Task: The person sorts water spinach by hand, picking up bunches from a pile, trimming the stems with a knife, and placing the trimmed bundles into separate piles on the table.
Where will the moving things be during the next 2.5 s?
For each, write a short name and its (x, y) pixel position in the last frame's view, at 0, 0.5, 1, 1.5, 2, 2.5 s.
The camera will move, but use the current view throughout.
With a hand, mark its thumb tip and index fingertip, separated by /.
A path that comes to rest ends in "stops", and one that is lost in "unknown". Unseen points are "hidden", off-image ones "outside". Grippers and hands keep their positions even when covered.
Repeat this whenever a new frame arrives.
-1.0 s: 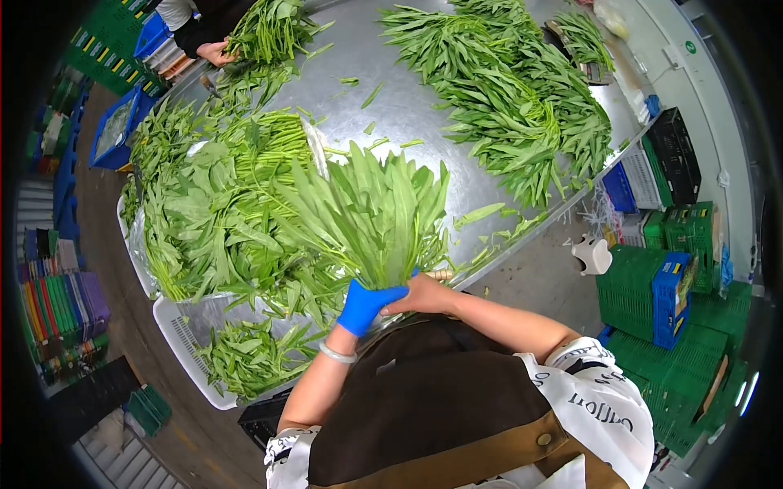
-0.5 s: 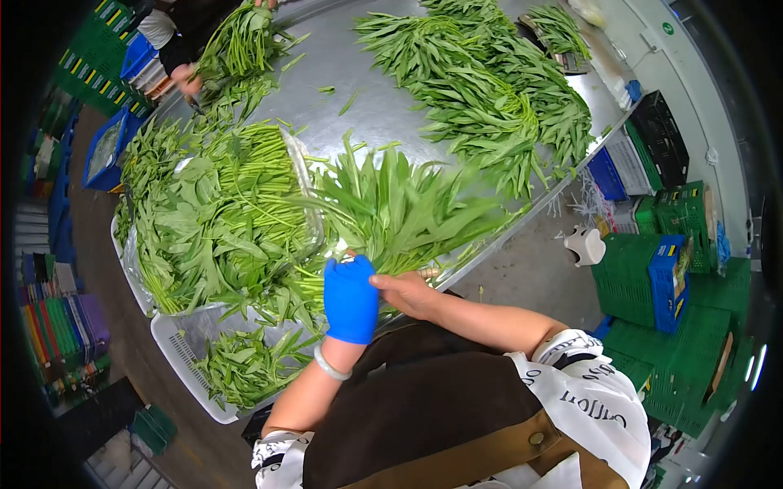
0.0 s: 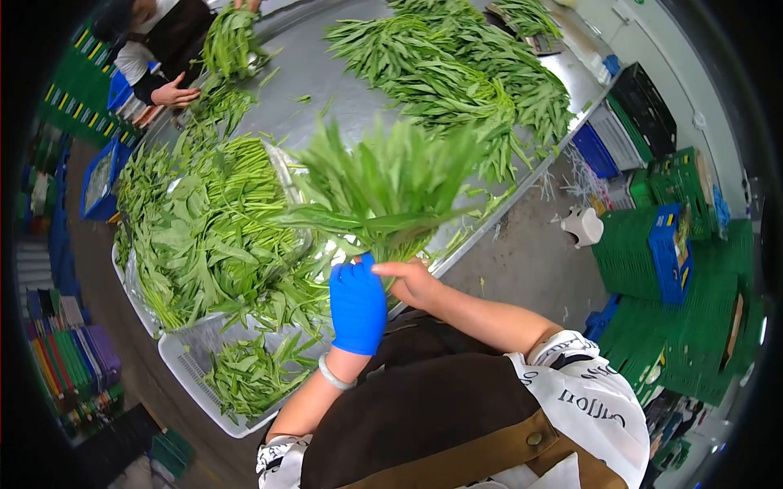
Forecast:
bunch of water spinach: (382, 196) (434, 227) (510, 149) (463, 111) stops
left hand: (375, 282)/(367, 258) (392, 310)/(378, 288) (430, 272)/(416, 257) (434, 276)/(419, 265) (410, 279)/(395, 269) (353, 256)/(346, 242)
right hand: (376, 270)/(362, 248) (479, 221)/(469, 202) (547, 143)/(530, 127) (499, 105)/(482, 87) (501, 126)/(494, 109) (410, 268)/(404, 264)

